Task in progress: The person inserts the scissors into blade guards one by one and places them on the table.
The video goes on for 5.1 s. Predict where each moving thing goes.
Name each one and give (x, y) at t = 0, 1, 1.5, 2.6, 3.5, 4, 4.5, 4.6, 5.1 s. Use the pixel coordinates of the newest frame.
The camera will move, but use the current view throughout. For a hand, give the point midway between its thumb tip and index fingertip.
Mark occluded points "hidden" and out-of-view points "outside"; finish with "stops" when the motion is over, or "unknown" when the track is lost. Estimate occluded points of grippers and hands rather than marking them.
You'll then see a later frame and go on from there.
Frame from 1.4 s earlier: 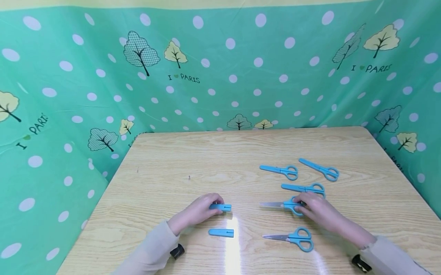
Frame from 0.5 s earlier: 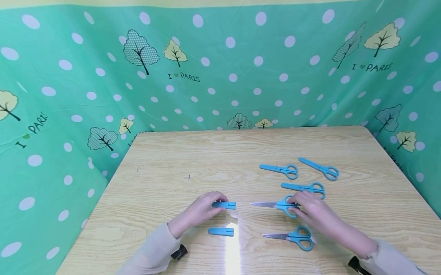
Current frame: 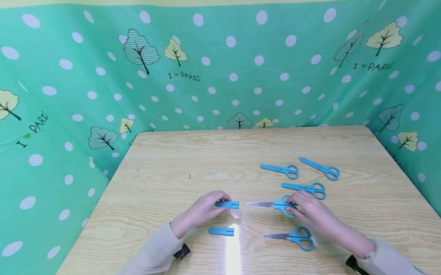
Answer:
blue-handled scissors: (275, 205) (271, 205) (270, 206) (266, 206) (265, 206) stops
blue blade guard: (227, 204) (231, 204) (233, 205) (239, 205) (242, 205) stops
left hand: (228, 208) (232, 208) (234, 209) (240, 209) (242, 209) (243, 209) stops
right hand: (285, 209) (280, 209) (278, 210) (273, 210) (272, 210) (271, 210) (271, 210) (272, 210) (268, 210)

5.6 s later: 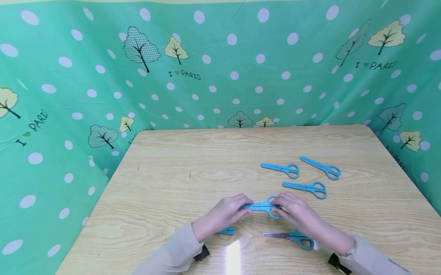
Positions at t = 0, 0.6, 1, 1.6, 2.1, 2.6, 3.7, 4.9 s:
blue-handled scissors: (263, 207) (262, 207) (263, 206) (266, 202) (269, 198) stops
blue blade guard: (249, 206) (249, 207) (248, 205) (250, 200) (254, 196) (256, 195) stops
left hand: (250, 210) (250, 210) (249, 209) (241, 204) (231, 203) (225, 204) (216, 207) (212, 209)
right hand: (268, 210) (269, 211) (270, 209) (275, 206) (278, 201) stops

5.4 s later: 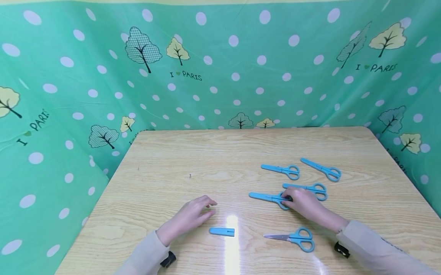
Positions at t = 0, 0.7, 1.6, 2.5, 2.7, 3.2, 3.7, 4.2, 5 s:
left hand: (213, 210) (214, 212) (216, 221) (220, 229) (220, 230) (221, 231) stops
right hand: (280, 203) (285, 205) (291, 222) (296, 237) (296, 239) (296, 241) (298, 241) stops

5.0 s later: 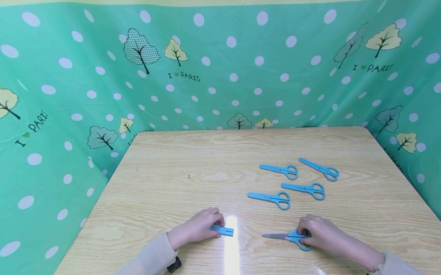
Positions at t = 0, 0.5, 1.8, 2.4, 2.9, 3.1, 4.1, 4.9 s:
blue-handled scissors: (289, 237) (289, 236) (283, 225) (279, 219) (277, 216) (276, 216) (273, 215) (271, 215)
blue blade guard: (222, 230) (222, 231) (225, 222) (227, 217) (229, 213) (230, 213) (232, 213) (235, 213)
left hand: (220, 235) (220, 235) (222, 225) (224, 221) (227, 218) (228, 217) (229, 216) (232, 217)
right hand: (298, 243) (297, 242) (292, 229) (289, 224) (286, 222) (284, 221) (283, 220) (280, 220)

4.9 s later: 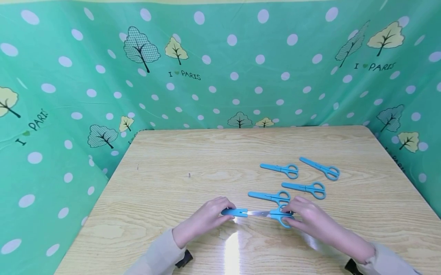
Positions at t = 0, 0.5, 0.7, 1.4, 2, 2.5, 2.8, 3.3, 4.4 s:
blue blade guard: (235, 212) (239, 213) (240, 213) (243, 214) (244, 213) (243, 213) (244, 213) (245, 213) (248, 212)
left hand: (232, 217) (236, 216) (237, 216) (240, 217) (240, 217) (240, 217) (241, 216) (242, 216) (245, 215)

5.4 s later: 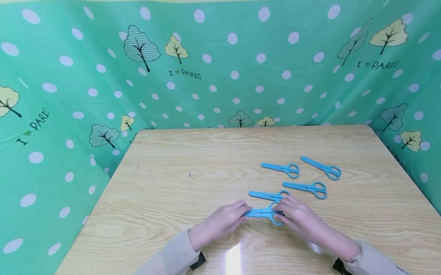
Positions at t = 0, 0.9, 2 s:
blue-handled scissors: (265, 213) (274, 213) hidden
right hand: (271, 217) (282, 216) unknown

